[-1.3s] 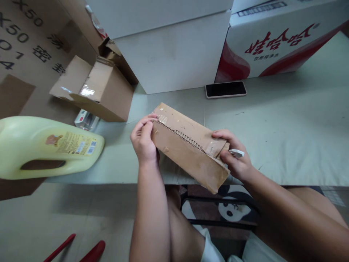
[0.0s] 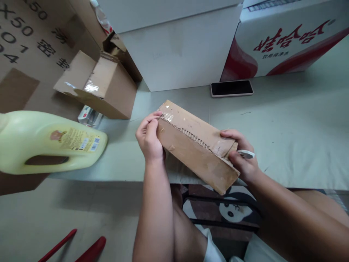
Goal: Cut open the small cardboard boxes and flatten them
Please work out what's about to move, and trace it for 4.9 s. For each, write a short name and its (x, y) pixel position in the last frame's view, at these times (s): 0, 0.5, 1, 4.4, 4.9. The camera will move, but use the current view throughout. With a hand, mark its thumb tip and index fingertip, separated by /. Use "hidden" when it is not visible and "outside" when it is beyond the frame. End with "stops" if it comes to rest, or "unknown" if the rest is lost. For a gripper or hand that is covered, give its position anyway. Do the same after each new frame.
small brown cardboard box: (197, 146) (197, 146) (196, 146) (190, 138) (216, 118)
white utility knife: (246, 154) (246, 153) (247, 154) (260, 144) (243, 145)
right hand: (228, 154)/(221, 137) (229, 154)/(220, 136) (229, 153)/(220, 135) (243, 151)/(222, 140) (225, 148)/(224, 143)

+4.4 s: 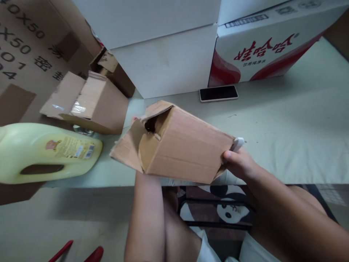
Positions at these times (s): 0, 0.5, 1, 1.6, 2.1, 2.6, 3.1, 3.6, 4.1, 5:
small brown cardboard box: (177, 143) (200, 124) (201, 118) (195, 116) stops
white utility knife: (237, 146) (225, 147) (222, 146) (226, 139) (228, 139) (235, 136) (233, 138) (230, 140) stops
right hand: (222, 153)/(207, 144) (209, 150)/(209, 146) (210, 148)/(206, 142) (211, 142)/(211, 136) (213, 140)/(217, 142) (219, 135)/(225, 146) (217, 138)/(224, 147) (216, 139)/(218, 146) (216, 140)/(223, 150) (214, 142)/(219, 150)

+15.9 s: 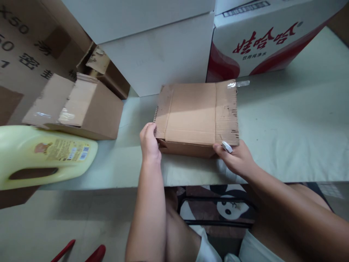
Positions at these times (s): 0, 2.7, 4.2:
small brown cardboard box: (194, 119) (164, 122) hidden
white utility knife: (227, 147) (261, 125) hidden
left hand: (155, 123)/(155, 129) (124, 125)/(141, 117) (147, 124)/(151, 125)
right hand: (213, 145)/(219, 156) (237, 124)/(236, 119) unknown

